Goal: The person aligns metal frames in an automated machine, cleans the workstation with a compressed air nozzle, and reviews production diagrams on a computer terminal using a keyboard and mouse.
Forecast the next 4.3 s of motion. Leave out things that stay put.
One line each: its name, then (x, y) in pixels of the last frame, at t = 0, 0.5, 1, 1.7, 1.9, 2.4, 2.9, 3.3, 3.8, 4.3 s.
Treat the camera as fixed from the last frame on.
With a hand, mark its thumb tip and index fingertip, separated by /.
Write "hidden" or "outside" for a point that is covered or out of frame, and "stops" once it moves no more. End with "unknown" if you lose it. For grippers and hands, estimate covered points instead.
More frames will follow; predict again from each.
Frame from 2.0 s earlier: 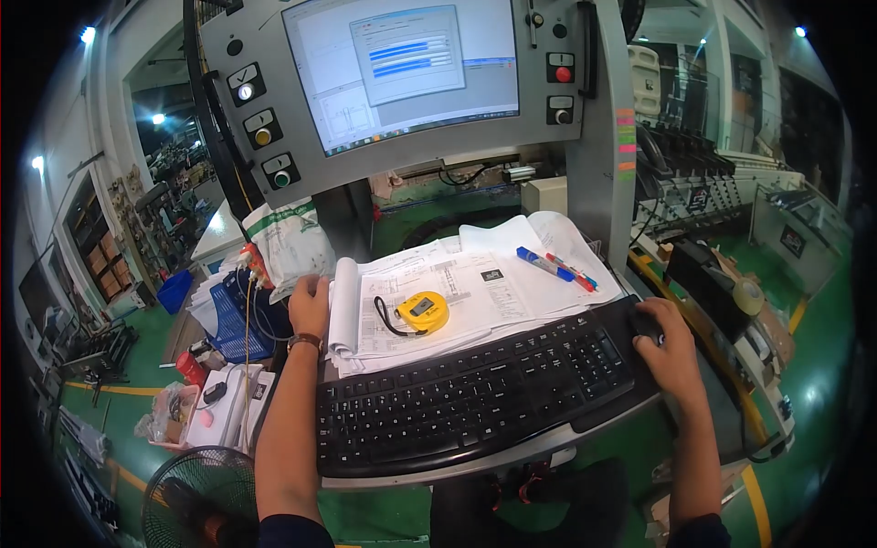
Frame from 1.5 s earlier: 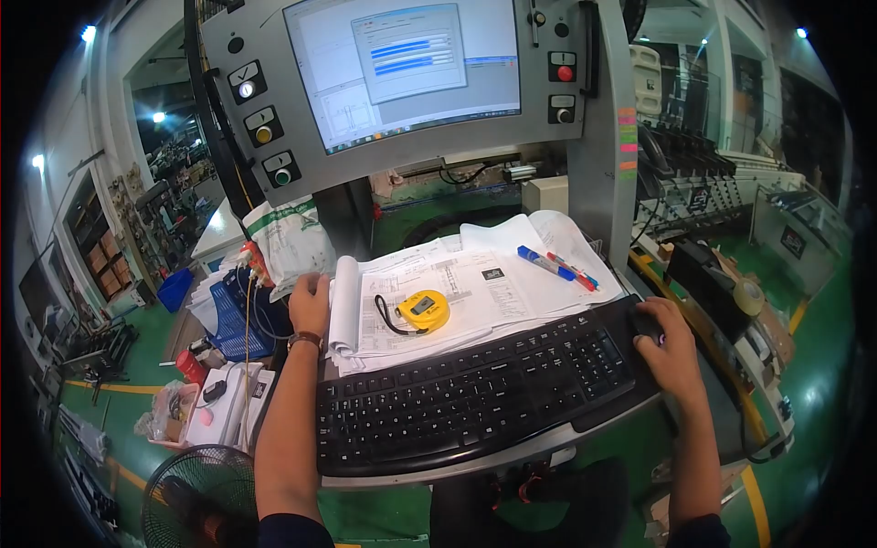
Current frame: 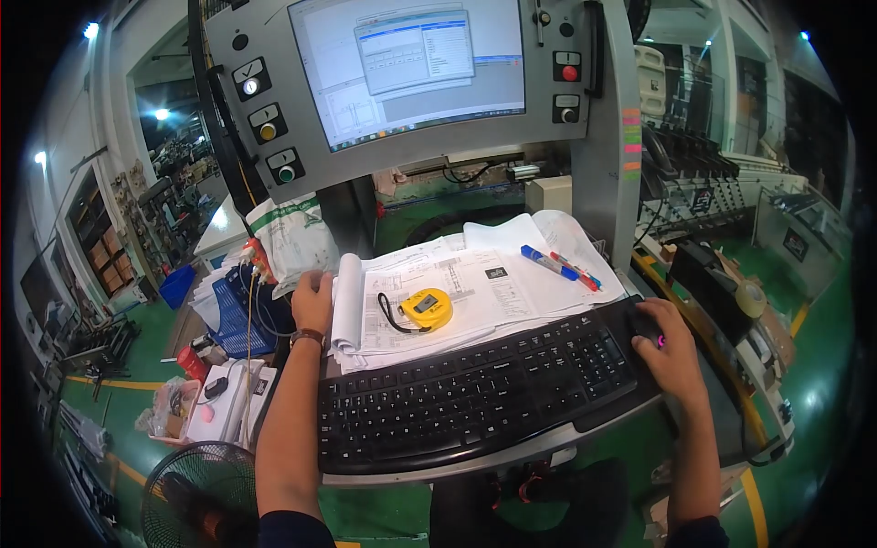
right hand: (643, 342)/(645, 308) (637, 341)/(641, 307) (639, 352)/(632, 336) (613, 358)/(602, 341) (613, 358)/(603, 340) (615, 354)/(603, 334) (608, 354)/(595, 334) (601, 376)/(587, 362) (640, 338)/(648, 300) (641, 338)/(643, 308)

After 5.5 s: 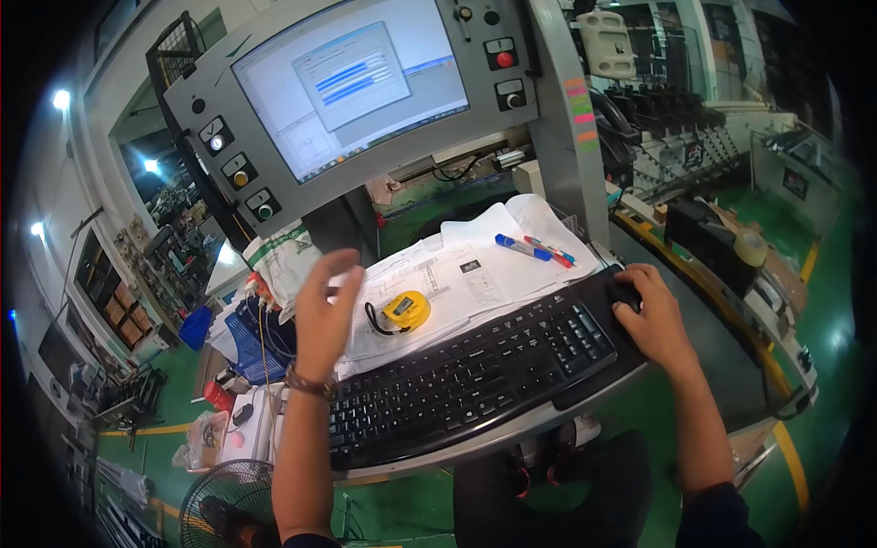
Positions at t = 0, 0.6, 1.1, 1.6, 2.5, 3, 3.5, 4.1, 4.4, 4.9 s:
black computer mouse: (626, 296) (630, 294) (616, 295) (610, 297) (612, 296) (612, 298) stops
left hand: (358, 274)/(354, 257) (581, 411)/(589, 368) (595, 404)/(589, 359) stops

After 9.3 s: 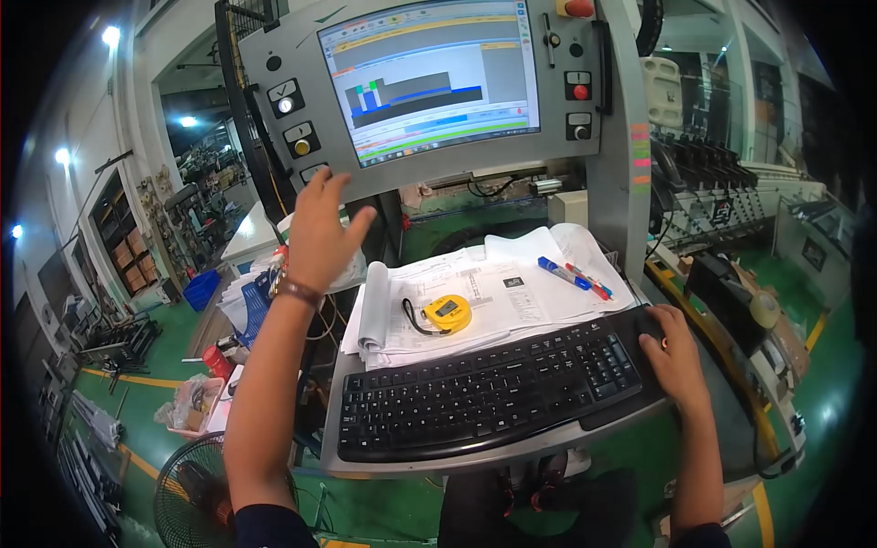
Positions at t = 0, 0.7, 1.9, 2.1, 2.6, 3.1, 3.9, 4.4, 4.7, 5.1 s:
left hand: (363, 211)/(340, 175) (313, 172)/(291, 167) (314, 180)/(290, 168) stops

